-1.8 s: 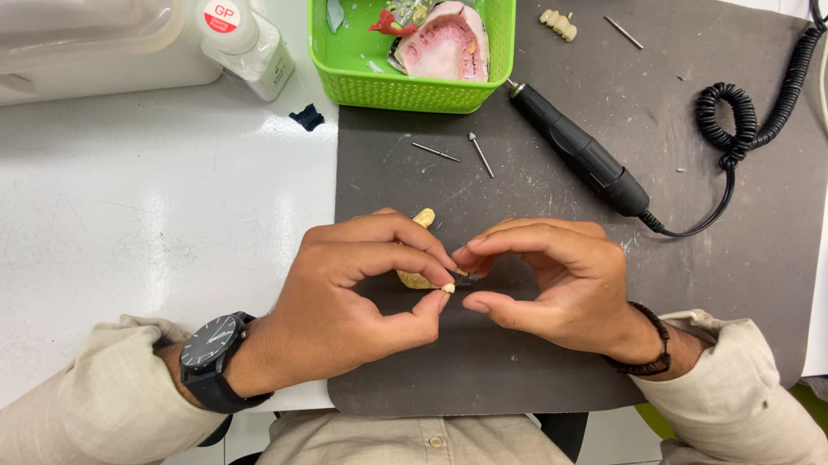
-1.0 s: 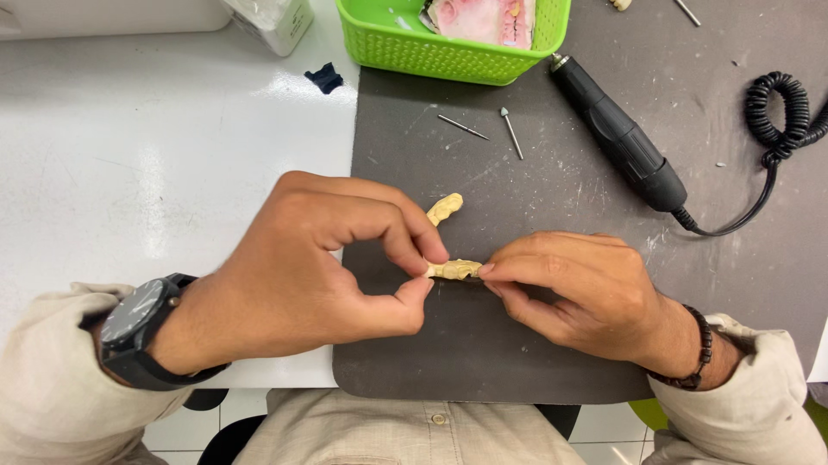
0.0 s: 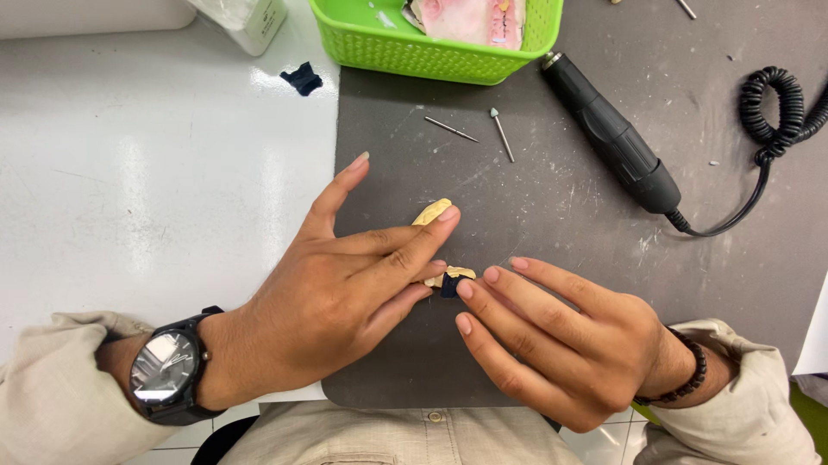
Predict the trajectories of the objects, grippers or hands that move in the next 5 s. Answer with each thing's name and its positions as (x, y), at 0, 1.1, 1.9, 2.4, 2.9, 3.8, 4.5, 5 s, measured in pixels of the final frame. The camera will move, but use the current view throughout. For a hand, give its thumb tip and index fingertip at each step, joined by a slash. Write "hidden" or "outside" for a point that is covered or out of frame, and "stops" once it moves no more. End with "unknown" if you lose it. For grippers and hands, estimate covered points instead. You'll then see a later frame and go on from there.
yellow dental arch model: (435, 274) (401, 246) (420, 267) (421, 293) (415, 297) (444, 283) (444, 287) (432, 286)
dark blue articulating paper piece: (452, 285) hidden (479, 250) (460, 301) (467, 303) (463, 300) (463, 293) (445, 288)
left hand: (428, 294)/(456, 214) (418, 301)/(461, 235) (430, 315)/(435, 286) (446, 317)/(442, 209) (450, 316)/(443, 194) (441, 307)/(436, 292) (436, 312)/(434, 297) (424, 302)/(416, 293)
right hand: (488, 335)/(476, 308) (493, 276)/(472, 246) (494, 259)/(497, 240) (501, 324)/(490, 296) (494, 312)/(496, 256) (485, 302)/(474, 282) (481, 301)/(487, 286) (468, 294)/(463, 281)

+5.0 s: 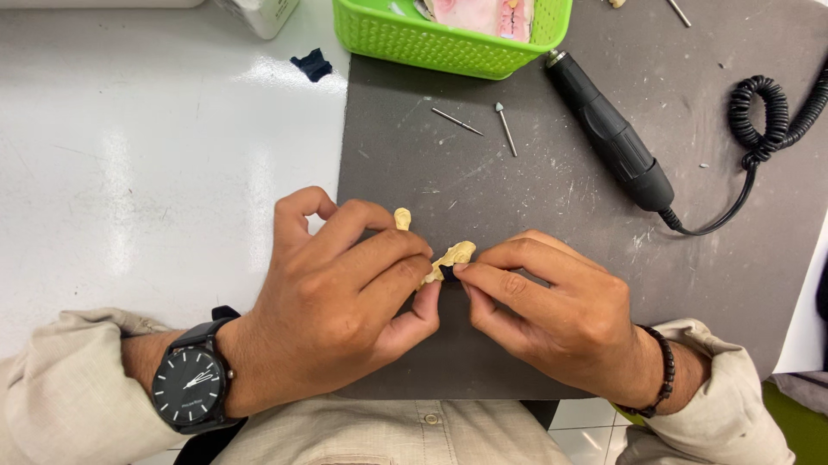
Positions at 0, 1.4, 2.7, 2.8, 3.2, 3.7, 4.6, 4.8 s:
left hand: (426, 284)/(420, 274) (438, 311)/(425, 305) (442, 294)/(426, 283) (443, 293)/(428, 281) (443, 292)/(430, 277) (444, 284)/(434, 268) (433, 293)/(432, 278) (434, 294)/(431, 282)
right hand: (468, 279)/(466, 264) (467, 276)/(452, 256) (461, 273)/(458, 238) (463, 273)/(460, 238) (457, 268)/(461, 239) (458, 265)/(461, 235) (465, 271)/(462, 247) (463, 274)/(463, 249)

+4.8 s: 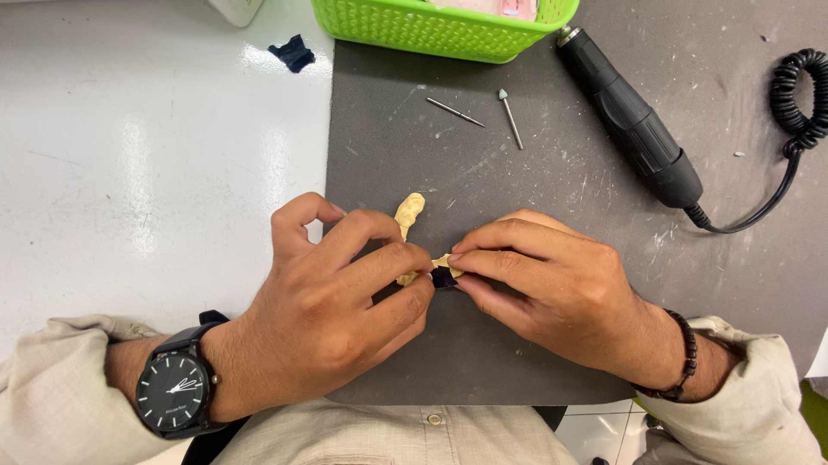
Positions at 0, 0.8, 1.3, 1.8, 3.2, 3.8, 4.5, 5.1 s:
yellow dental arch model: (410, 273) (405, 236) (404, 238) (400, 242) (411, 242) (414, 213) (416, 245) (415, 261)
dark blue articulating paper piece: (442, 276) (443, 275) (441, 277) (437, 276) (454, 248) (444, 257) (447, 255) hidden
left hand: (425, 306)/(420, 295) (422, 299)/(427, 282) (419, 308)/(424, 291) (407, 298)/(413, 297) (418, 269)/(430, 257) (420, 288)/(422, 269) (425, 282)/(446, 236) (417, 283)/(422, 243)
right hand: (458, 282)/(456, 257) (456, 288)/(459, 262) (456, 287)/(456, 264) (455, 283)/(457, 259) (475, 266)/(478, 233) (475, 270)/(477, 240) (444, 270)/(444, 266) (441, 266)/(440, 268)

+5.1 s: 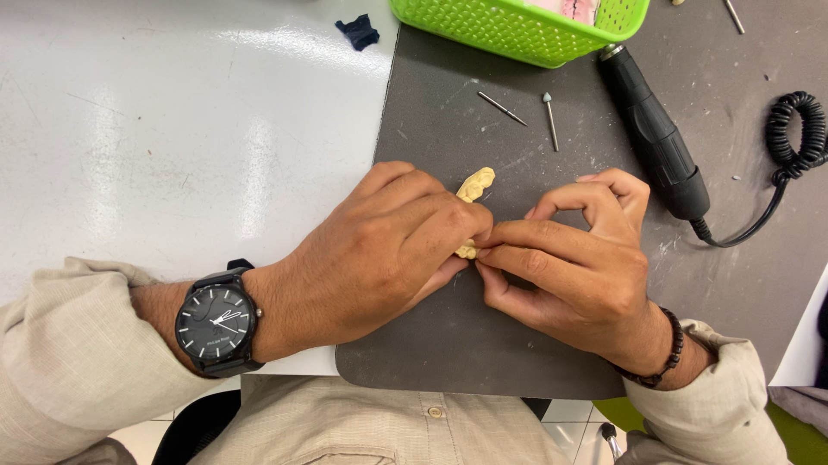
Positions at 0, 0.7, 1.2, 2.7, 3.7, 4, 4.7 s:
yellow dental arch model: (466, 248) (462, 245) (464, 245) (494, 255) (475, 242) (478, 243) (471, 250)
dark blue articulating paper piece: hidden hidden hidden (514, 256) (488, 262) (488, 265) hidden
left hand: (465, 268)/(485, 230) (466, 273)/(489, 217) (467, 272)/(491, 217) (479, 281)/(500, 255) (457, 281)/(470, 271) (460, 275)/(476, 263) (462, 276)/(512, 227)
right hand: (481, 256)/(488, 256) (482, 257)/(488, 252) (483, 261)/(491, 247) (540, 268)/(545, 239) (504, 267)/(513, 247) (501, 270)/(511, 248) (481, 273)/(487, 255)

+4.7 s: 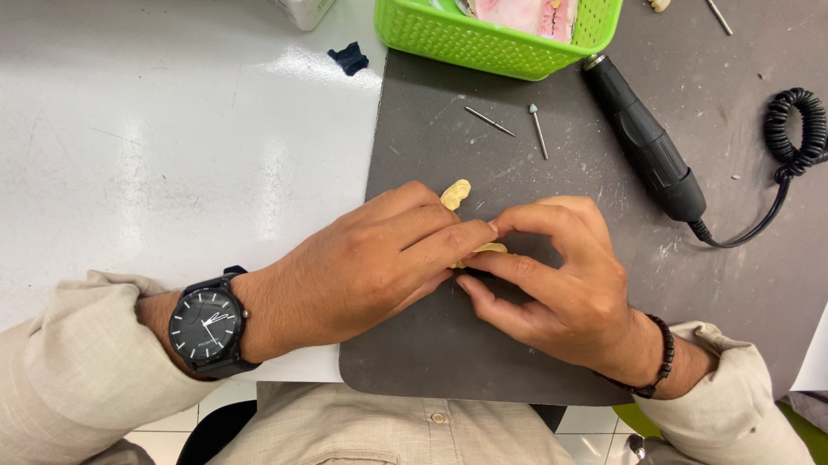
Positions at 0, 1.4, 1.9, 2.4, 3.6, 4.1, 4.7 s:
yellow dental arch model: (458, 253) (477, 264) (481, 263) (468, 261) (450, 255) stops
left hand: (451, 278)/(493, 229) (464, 286)/(478, 241) (473, 290)/(482, 244) (469, 285)/(473, 258) (453, 282)/(485, 221) stops
right hand: (472, 276)/(474, 257) (526, 270)/(525, 234) (529, 266)/(526, 225) (514, 262)/(514, 224) (472, 275)/(472, 256) stops

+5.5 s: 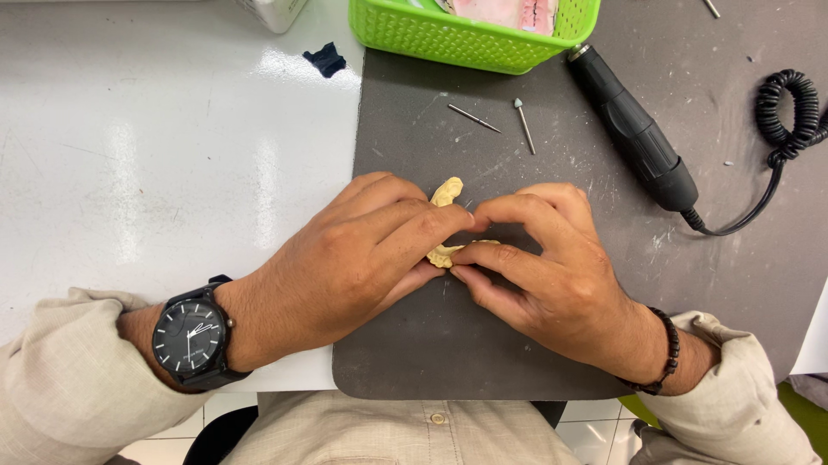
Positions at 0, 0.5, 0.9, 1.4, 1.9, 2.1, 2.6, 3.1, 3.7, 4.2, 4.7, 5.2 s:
yellow dental arch model: (441, 252) (442, 253) (442, 253) (440, 251) (442, 252) (442, 253) (442, 253) (446, 253) (438, 243) (458, 257) (467, 250) (465, 249)
small ivory tooth crown: hidden hidden hidden hidden hidden hidden hidden hidden (460, 265) (507, 247) (499, 269) (491, 294)
left hand: (446, 282)/(475, 224) (443, 284)/(475, 223) (442, 282)/(469, 220) (439, 282)/(471, 219) (445, 283)/(472, 220) (443, 283)/(474, 219) (445, 284)/(473, 218) (446, 287)/(478, 220) (435, 281)/(443, 262) (448, 298)/(455, 263) (470, 313)/(502, 290) (479, 317)/(495, 280)
right hand: (464, 272)/(466, 255) (463, 271)/(463, 256) (465, 271)/(463, 254) (463, 268)/(463, 253) (466, 272)/(465, 256) (465, 271)/(464, 256) (465, 271)/(463, 254) (469, 274)/(472, 258) (471, 278)/(472, 259) (507, 250)/(518, 234) (500, 309)/(526, 285) (497, 301)/(543, 300)

